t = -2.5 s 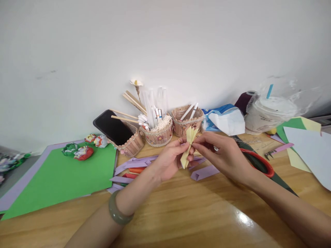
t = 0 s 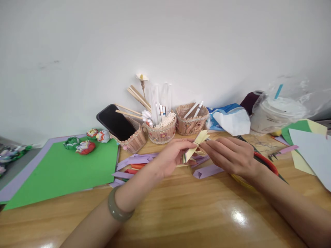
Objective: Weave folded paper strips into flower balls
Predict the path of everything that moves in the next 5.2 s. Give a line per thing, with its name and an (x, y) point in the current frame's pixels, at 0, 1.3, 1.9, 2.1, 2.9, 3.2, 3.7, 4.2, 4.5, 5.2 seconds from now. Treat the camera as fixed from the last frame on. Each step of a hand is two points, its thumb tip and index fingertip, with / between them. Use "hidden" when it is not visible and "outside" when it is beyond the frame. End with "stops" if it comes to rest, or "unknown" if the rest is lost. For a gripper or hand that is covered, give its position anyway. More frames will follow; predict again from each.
yellow folded paper strip bundle: (195, 145) (198, 139) (198, 141) (200, 140) (193, 147) (193, 150) (193, 152) (195, 146) stops
left hand: (198, 146)/(200, 146) (201, 146)/(196, 141) (203, 142)/(198, 146) (197, 144)/(197, 140) (198, 146)/(199, 141) (196, 147)/(198, 144) (197, 151)/(201, 145) (204, 152)/(198, 141) (193, 143)/(199, 146) (185, 133)/(197, 147)
right hand: (207, 150)/(202, 148) (204, 143)/(202, 148) (205, 146)/(205, 151) (205, 143)/(202, 147) (201, 145)/(200, 143) (210, 148)/(201, 149) (208, 153)/(202, 152) (202, 144)/(202, 145) (203, 142)/(204, 148) (206, 148)/(200, 147)

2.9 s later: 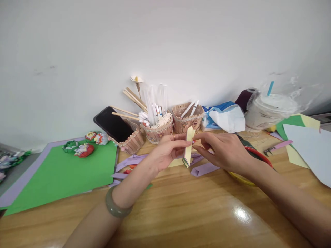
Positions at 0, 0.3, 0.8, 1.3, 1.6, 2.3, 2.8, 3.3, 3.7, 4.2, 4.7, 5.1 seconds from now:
yellow folded paper strip bundle: (189, 145) (189, 148) (189, 151) (191, 145) (192, 144) (191, 146) (193, 139) (192, 139) (190, 140) (192, 144) (194, 149) (194, 148)
left hand: (194, 145)/(194, 139) (191, 146)/(194, 142) (193, 149)/(197, 143) (200, 150)/(193, 139) (189, 141)/(195, 145) (181, 132)/(193, 145) (193, 146)/(194, 140) (194, 143)/(193, 137) (194, 142)/(186, 130) (193, 146)/(195, 138) (196, 151)/(200, 143) (196, 149)/(197, 140)
right hand: (197, 144)/(195, 141) (205, 145)/(196, 147) (203, 150)/(197, 150) (198, 142)/(197, 143) (198, 140)/(199, 146) (201, 146)/(196, 145) (198, 139)/(196, 141) (197, 143)/(194, 143) (201, 140)/(201, 137) (202, 147)/(197, 143) (204, 149)/(200, 150) (199, 150)/(201, 148)

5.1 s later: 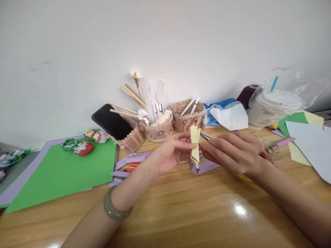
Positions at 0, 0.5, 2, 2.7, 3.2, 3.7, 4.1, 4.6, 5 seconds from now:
yellow folded paper strip bundle: (195, 145) (196, 144) (195, 138) (198, 140) (194, 140) (194, 136) (191, 141) (193, 137) (193, 140)
left hand: (197, 147)/(198, 138) (198, 146)/(197, 136) (192, 138)/(197, 134) (194, 140)/(200, 146) (194, 138)/(195, 135) (196, 143)/(193, 134) (186, 136)/(187, 134) (198, 138)/(194, 143) (190, 138)/(198, 137)
right hand: (200, 147)/(202, 146) (203, 141)/(202, 145) (201, 135)/(202, 142) (203, 135)/(203, 142) (202, 137)/(201, 143) stops

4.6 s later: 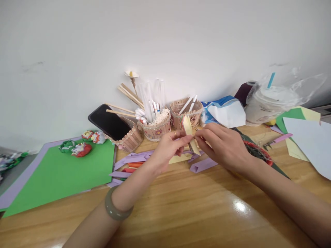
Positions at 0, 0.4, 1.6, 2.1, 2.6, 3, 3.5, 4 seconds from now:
yellow folded paper strip bundle: (191, 136) (191, 139) (192, 138) (198, 123) (208, 118) (218, 113) (226, 113) (235, 122)
red and yellow handled scissors: (242, 152) (242, 152) (242, 152) (235, 149) (254, 146) (275, 143) (279, 144) (280, 141)
left hand: (196, 136)/(192, 141) (188, 137)/(196, 135) (193, 138)/(191, 132) (200, 125)/(197, 118) (210, 119)/(205, 112) (219, 114)/(219, 106) (225, 114)/(228, 104) (236, 123)/(237, 116)
right hand: (197, 136)/(198, 141) (199, 135)/(198, 140) (241, 159)/(234, 156) (243, 154)/(236, 152) unknown

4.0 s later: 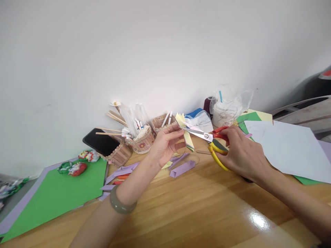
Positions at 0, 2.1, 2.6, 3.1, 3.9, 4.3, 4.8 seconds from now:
yellow folded paper strip bundle: (185, 132) (177, 139) (159, 161) (145, 169) (147, 169) stops
red and yellow handled scissors: (216, 141) (211, 143) (200, 143) (200, 146) stops
left hand: (185, 132)/(185, 127) (178, 140)/(179, 132) (163, 159)/(165, 153) (149, 169)/(151, 157) (150, 171)/(150, 161) stops
right hand: (211, 146)/(217, 135) (209, 145)/(215, 142) (198, 147)/(199, 148) (150, 186)/(138, 148) (152, 170)/(150, 165) (151, 168)/(152, 167) (153, 170)/(154, 168)

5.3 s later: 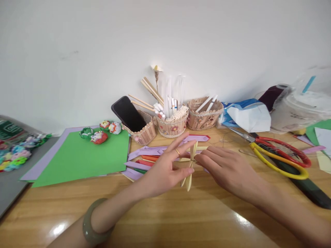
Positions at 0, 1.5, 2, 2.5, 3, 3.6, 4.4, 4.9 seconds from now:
yellow folded paper strip bundle: (191, 163) (194, 165) (194, 166) (187, 155) (186, 153) (192, 166) (195, 161) (194, 160)
left hand: (195, 172)/(198, 138) (186, 163)/(191, 161) (187, 162)/(191, 163) (180, 156)/(184, 146) (190, 154)/(192, 155) (197, 170)/(199, 170) (196, 172)/(193, 182) (190, 168)/(194, 179)
right hand: (202, 163)/(200, 166) (198, 164)/(196, 163) (202, 166)/(198, 167) (206, 160)/(203, 157) (202, 166)/(200, 166) (195, 162)/(199, 162) (198, 160)/(202, 162) (196, 157)/(199, 162)

